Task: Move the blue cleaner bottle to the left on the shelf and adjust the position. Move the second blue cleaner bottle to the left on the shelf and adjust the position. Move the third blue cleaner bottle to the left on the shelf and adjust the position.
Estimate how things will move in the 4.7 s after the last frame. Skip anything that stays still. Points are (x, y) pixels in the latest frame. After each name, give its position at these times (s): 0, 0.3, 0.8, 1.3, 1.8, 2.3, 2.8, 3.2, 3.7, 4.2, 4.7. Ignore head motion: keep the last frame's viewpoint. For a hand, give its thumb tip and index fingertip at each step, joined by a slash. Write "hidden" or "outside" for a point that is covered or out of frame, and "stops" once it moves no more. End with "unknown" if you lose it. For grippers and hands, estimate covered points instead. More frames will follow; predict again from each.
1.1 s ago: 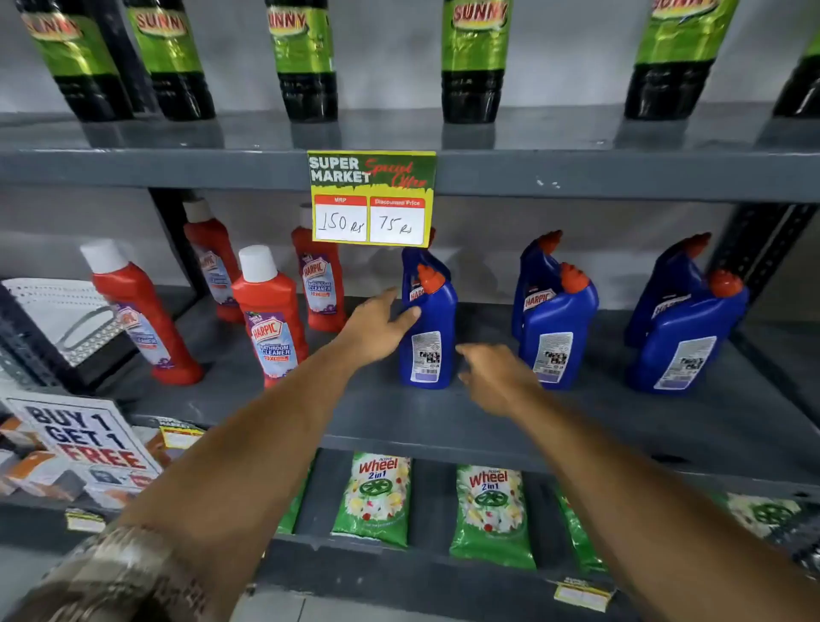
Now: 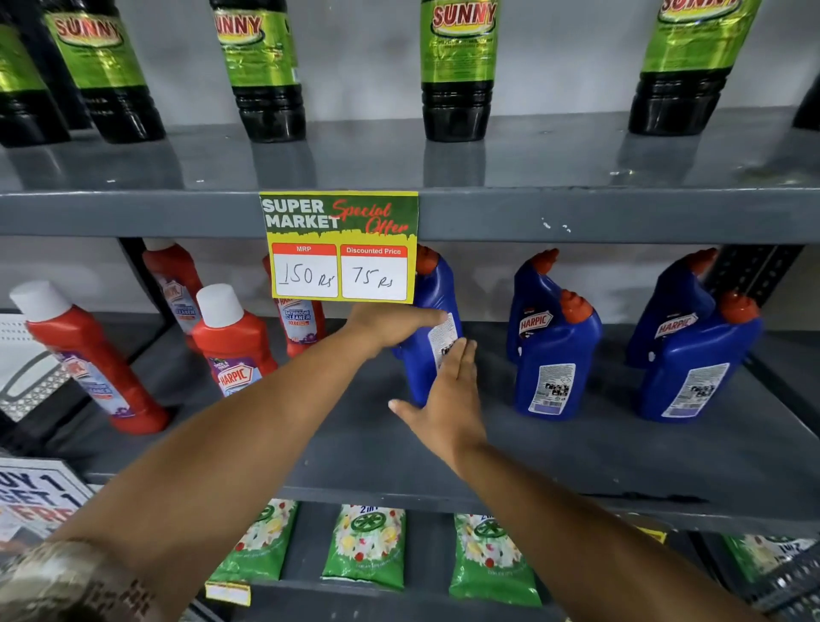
blue Harpic cleaner bottle with red cap: (429, 331) (439, 327) (425, 348) (420, 368) (409, 361) stops
blue Harpic cleaner bottle with red cap: (557, 360) (557, 360) (557, 360) (557, 360) (558, 355) (580, 339) (596, 330) (571, 366) (577, 364) stops
left hand: (448, 318)/(422, 303) (439, 300)/(434, 292) (435, 344)/(419, 314) (427, 349)/(383, 322) (573, 371)/(549, 326) (609, 340)/(578, 318) (594, 314)/(574, 277) (586, 363)/(571, 326) (588, 298)/(540, 289) (729, 360)/(691, 318) (739, 363)/(717, 336)
right hand: (395, 396)/(457, 341) (416, 371)/(436, 335) (427, 397)/(439, 349) (428, 417)/(441, 371) (544, 413)/(556, 412) (551, 401)/(612, 351) (566, 382)/(589, 337) (565, 414)/(573, 358) (584, 415)/(595, 388) (674, 409)/(719, 387) (679, 410)/(737, 370)

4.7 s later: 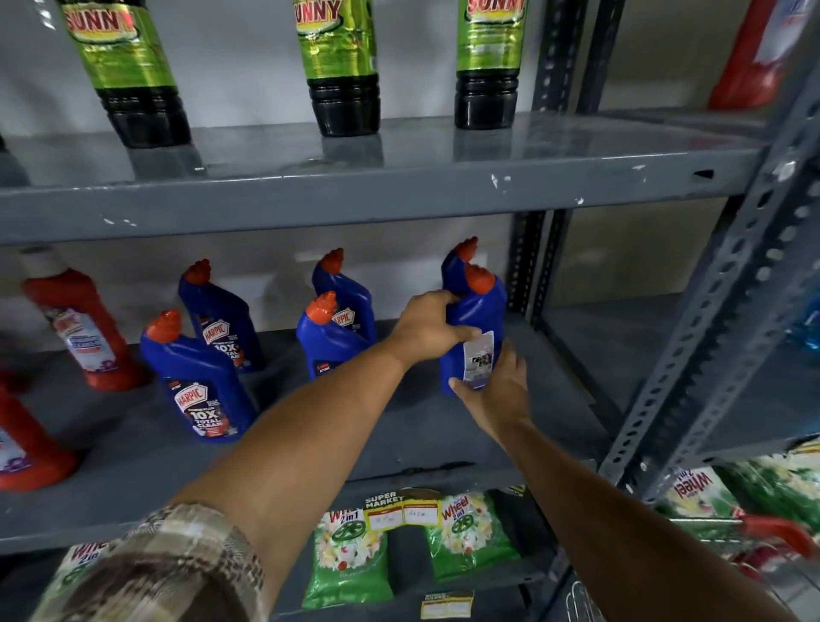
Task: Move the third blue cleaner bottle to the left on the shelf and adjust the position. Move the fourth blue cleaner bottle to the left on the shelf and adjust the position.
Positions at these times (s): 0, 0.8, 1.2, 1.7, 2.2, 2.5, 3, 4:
blue Harpic cleaner bottle with red cap: (474, 333) (484, 331) (472, 345) (469, 346) (478, 363) stops
left hand: (480, 335)/(468, 314) (487, 309)/(481, 278) (484, 327)/(456, 305) (463, 378)/(457, 354) (460, 393)/(455, 375) (458, 392)/(446, 376) (293, 383)/(285, 375) (240, 426)/(238, 408)
right hand: (451, 384)/(500, 341) (471, 376)/(484, 329) (474, 379)/(482, 334) (472, 373)/(477, 348) (490, 379)/(487, 367) (492, 384)/(504, 364) (381, 415)/(386, 376) (323, 463)/(321, 441)

